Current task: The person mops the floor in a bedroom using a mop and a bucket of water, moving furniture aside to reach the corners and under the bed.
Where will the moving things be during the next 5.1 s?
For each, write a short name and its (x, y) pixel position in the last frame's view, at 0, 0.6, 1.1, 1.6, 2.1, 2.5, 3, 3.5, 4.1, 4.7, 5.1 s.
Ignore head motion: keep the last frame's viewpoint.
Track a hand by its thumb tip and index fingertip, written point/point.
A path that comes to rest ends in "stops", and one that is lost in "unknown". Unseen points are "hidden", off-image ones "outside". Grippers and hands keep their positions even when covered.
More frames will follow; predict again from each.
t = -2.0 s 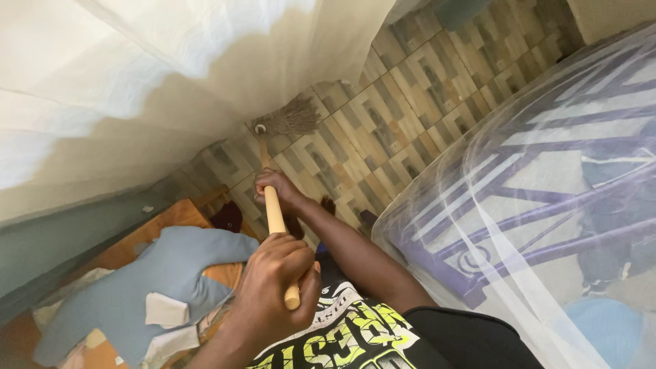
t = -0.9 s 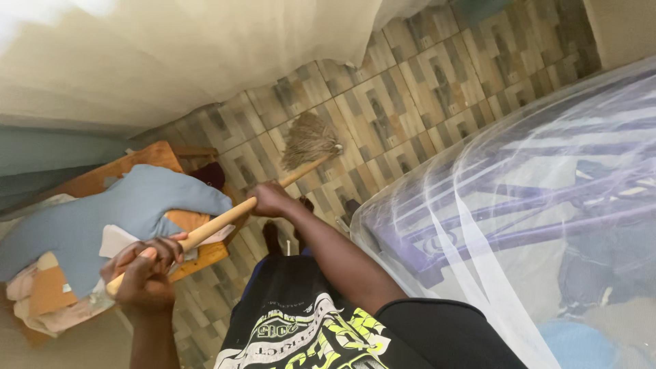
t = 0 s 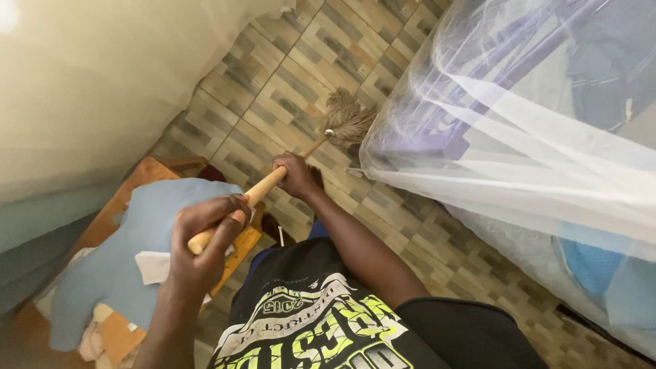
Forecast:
string mop with wooden handle: (287, 169) (262, 261) (332, 258) outside outside outside outside (355, 259) (197, 194) (225, 248) (301, 273)
white mosquito net on a pole: (523, 123) (523, 123) (523, 123) (523, 123) (524, 131) (526, 126) (485, 121) stops
left hand: (238, 217)/(237, 226) (229, 325)/(225, 335) (267, 322)/(272, 330) (341, 314)/(338, 323) (344, 305)/(338, 318) (342, 316)/(336, 328) (364, 307)/(355, 315) (381, 357)/(371, 352) (265, 281)/(258, 281) (309, 284)/(296, 294) (323, 321)/(314, 332)
right hand: (272, 179)/(281, 173) (247, 237)/(252, 230) (293, 233)/(298, 229) (344, 229)/(346, 210) (451, 166)/(450, 173) (460, 160)/(454, 171) (322, 254)/(335, 213) (316, 219)/(309, 220) (212, 186)/(206, 182) (238, 218)/(235, 219) (277, 220)/(279, 219)

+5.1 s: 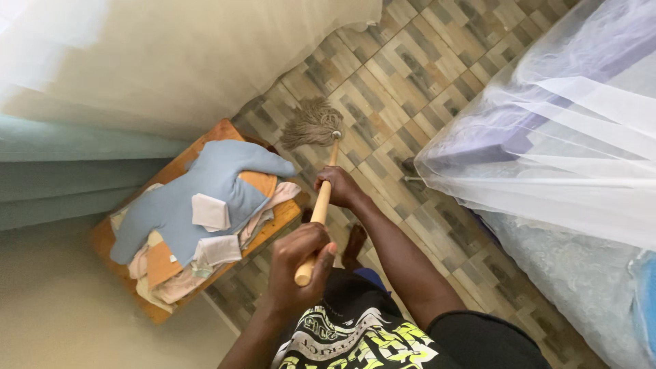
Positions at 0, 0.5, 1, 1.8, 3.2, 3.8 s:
string mop with wooden handle: (327, 182) (365, 204) (335, 272) (375, 328) (521, 259) (506, 258)
left hand: (336, 244)/(326, 254) (355, 274)/(344, 280) outside outside (390, 354)/(381, 343) (182, 332)/(182, 330)
right hand: (318, 189)/(320, 188) (350, 202)/(354, 202) (320, 261)/(323, 261) (361, 308)/(364, 308) (481, 272)/(483, 264) (338, 217)/(339, 208)

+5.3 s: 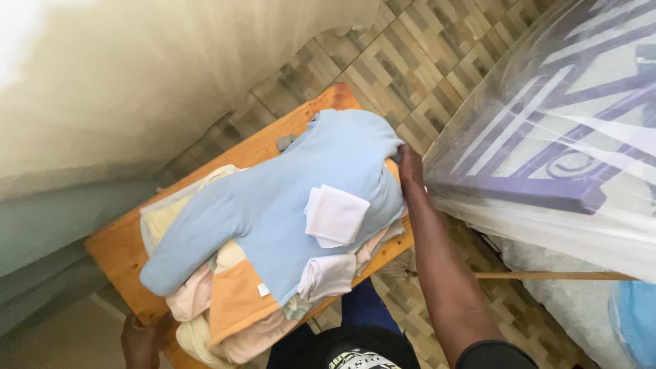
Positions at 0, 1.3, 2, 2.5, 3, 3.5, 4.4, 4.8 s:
string mop with wooden handle: (502, 276) (502, 276) (502, 276) (502, 276) (502, 276) (502, 276) (484, 305) (479, 354)
wooden table piled with clothes: (272, 231) (400, 68) (425, 42) (426, 59) stops
left hand: (170, 311)/(157, 303) (287, 59)/(282, 49) (299, 124)/(282, 103) (274, 246)/(264, 221) (376, 288)/(375, 261) (581, 342)/(601, 320) outside outside
right hand: (404, 146)/(396, 153) (536, 84)/(520, 95) (505, 109)/(519, 114) (492, 264)/(496, 255) (631, 311)/(647, 313) outside (538, 349)/(534, 347) outside

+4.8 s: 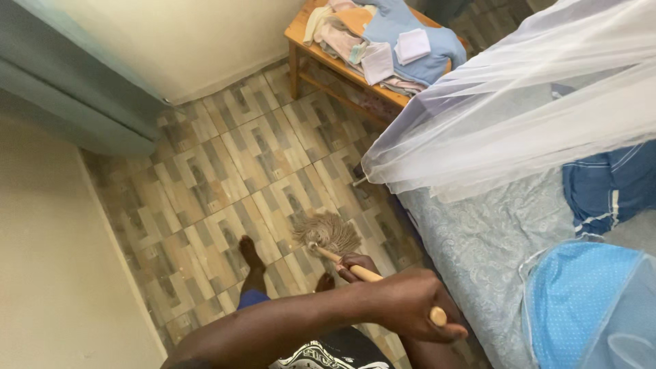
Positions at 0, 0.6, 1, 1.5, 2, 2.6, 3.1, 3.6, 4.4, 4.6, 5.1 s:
string mop with wooden handle: (354, 270) (261, 170) (225, 117) (151, 137) (131, 150) (149, 155) (90, 174) (92, 202) (62, 242) (73, 279) (135, 303)
left hand: (458, 323)/(447, 324) (240, 204)/(246, 209) (173, 101)/(160, 100) (119, 51)/(102, 57) outside/(3, 122) outside outside outside outside outside outside
right hand: (344, 268)/(347, 271) (240, 155)/(244, 163) (197, 106)/(206, 107) (130, 138)/(134, 131) (122, 147)/(119, 143) (125, 157)/(129, 153) (43, 178)/(42, 169) (59, 210)/(55, 202) (46, 253)/(42, 245) (69, 291)/(67, 284) (134, 326)/(139, 316)

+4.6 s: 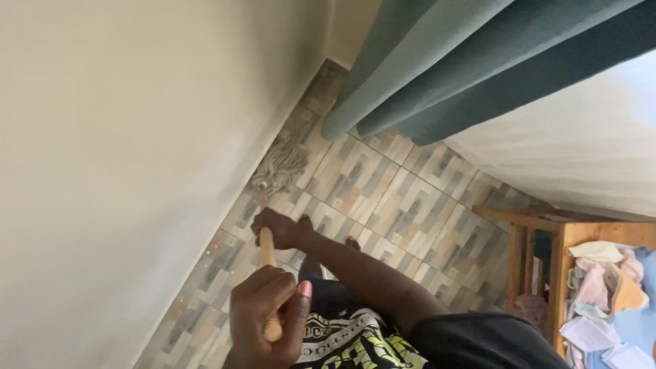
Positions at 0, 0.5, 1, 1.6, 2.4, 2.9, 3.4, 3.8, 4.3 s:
string mop with wooden handle: (266, 234) (273, 285) (345, 203) (289, 257) outside (300, 329) (344, 263) (337, 292) (251, 332)
left hand: (301, 288)/(280, 313) outside (322, 272)/(326, 278) outside outside outside outside outside outside
right hand: (258, 243)/(262, 236) (258, 308)/(263, 296) (339, 184)/(344, 176) (282, 251)/(284, 236) outside (292, 315)/(294, 307) (329, 240)/(336, 237) (317, 274)/(326, 272) (242, 350)/(239, 337)

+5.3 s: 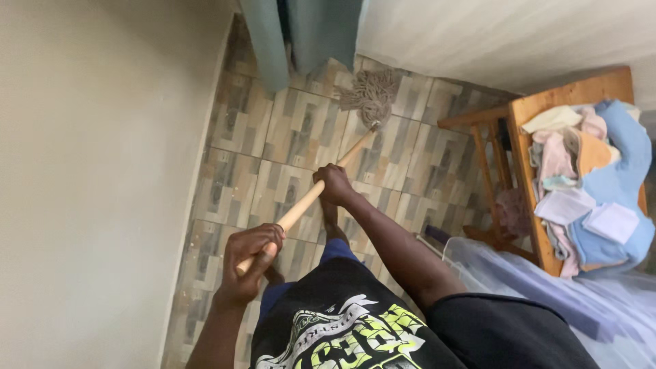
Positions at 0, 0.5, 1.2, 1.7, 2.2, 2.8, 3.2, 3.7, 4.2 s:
string mop with wooden handle: (323, 184) (211, 262) (197, 277) (291, 230) (374, 250) (286, 279) (181, 295) (205, 337) (326, 351)
left hand: (272, 250)/(266, 264) outside outside (175, 313)/(179, 332) (315, 284)/(307, 298) outside outside outside outside
right hand: (316, 193)/(316, 188) (216, 246)/(224, 243) (184, 298)/(185, 292) (276, 232)/(277, 229) (351, 233)/(354, 234) (270, 247)/(279, 249) (176, 271)/(186, 268) (190, 324)/(193, 319) (304, 319)/(309, 317)

